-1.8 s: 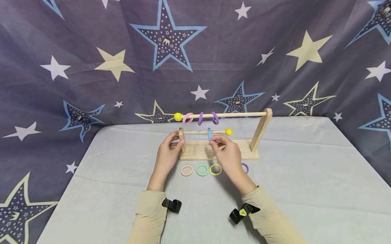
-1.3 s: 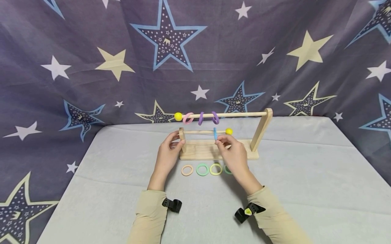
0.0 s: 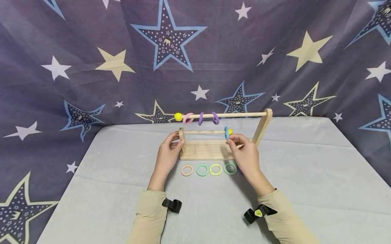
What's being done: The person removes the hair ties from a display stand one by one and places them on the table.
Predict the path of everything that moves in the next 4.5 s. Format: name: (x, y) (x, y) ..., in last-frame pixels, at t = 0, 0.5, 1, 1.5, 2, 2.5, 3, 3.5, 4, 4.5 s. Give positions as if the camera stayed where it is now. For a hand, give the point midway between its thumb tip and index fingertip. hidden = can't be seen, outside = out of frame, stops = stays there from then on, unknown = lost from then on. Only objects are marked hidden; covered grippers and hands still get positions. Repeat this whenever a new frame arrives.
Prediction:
blue hair tie: (227, 133) (232, 133) (235, 135) (241, 140) (246, 146) (252, 150) (252, 150) (252, 157) (255, 165) (253, 167)
right hand: (224, 139) (227, 138) (231, 141) (238, 146) (245, 152) (252, 154) (251, 155) (252, 160) (255, 167) (254, 169)

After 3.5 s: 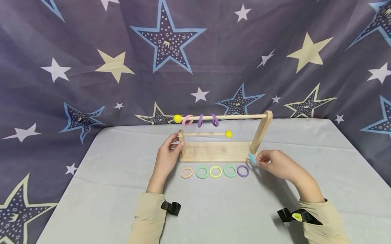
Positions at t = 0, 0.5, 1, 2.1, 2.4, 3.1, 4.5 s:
blue hair tie: (252, 159) (255, 167) stops
right hand: (252, 162) (255, 169) (254, 171) (255, 163) (257, 153) (256, 137) (252, 135)

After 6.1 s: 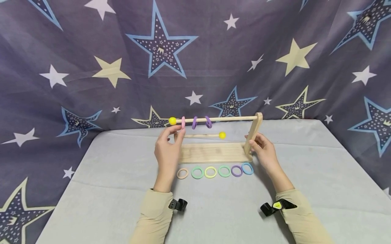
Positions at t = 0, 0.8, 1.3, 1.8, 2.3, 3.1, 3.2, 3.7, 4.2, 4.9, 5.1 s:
pink hair tie: (183, 123) (183, 122) (180, 121) (175, 121) (169, 120) (164, 125) (166, 125) (170, 126) (179, 130) (198, 138) (201, 139)
left hand: (179, 128) (180, 126) (174, 125) (169, 125) (164, 125) (161, 129) (162, 129) (166, 132) (174, 136) (192, 143) (194, 144)

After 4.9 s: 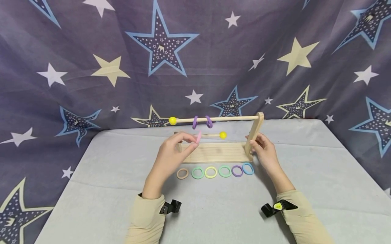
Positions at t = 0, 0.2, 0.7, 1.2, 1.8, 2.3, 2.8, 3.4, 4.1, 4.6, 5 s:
pink hair tie: (199, 138) (201, 139) (211, 147) (223, 157) (235, 169) (241, 176) (239, 182) stops
left hand: (193, 143) (195, 144) (204, 153) (214, 160) (227, 171) (234, 176) (233, 182) (232, 185) (230, 174) (217, 154) (211, 146)

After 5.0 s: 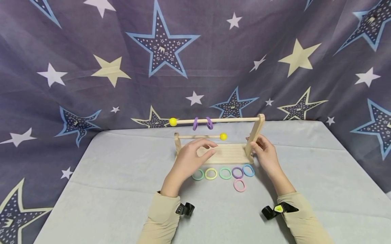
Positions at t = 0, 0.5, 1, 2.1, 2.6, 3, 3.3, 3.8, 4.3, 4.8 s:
purple hair tie: (195, 124) (195, 124) (195, 124) (196, 124) (196, 123) (196, 123) (195, 123) (192, 123) (188, 123) (182, 122)
left hand: (212, 148) (201, 136) (191, 132) (190, 130) (192, 130) (192, 130) (192, 130) (190, 129) (185, 129) (180, 129)

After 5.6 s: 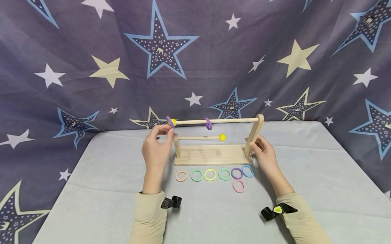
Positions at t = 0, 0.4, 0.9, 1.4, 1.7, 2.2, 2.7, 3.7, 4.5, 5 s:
purple hair tie: (170, 122) (167, 122) (169, 124) (181, 129) (187, 133) (201, 142) (214, 151) (226, 173) (225, 182) (226, 183)
left hand: (168, 128) (165, 128) (167, 130) (178, 135) (184, 140) (196, 149) (208, 157) (218, 177) (218, 184) (219, 186)

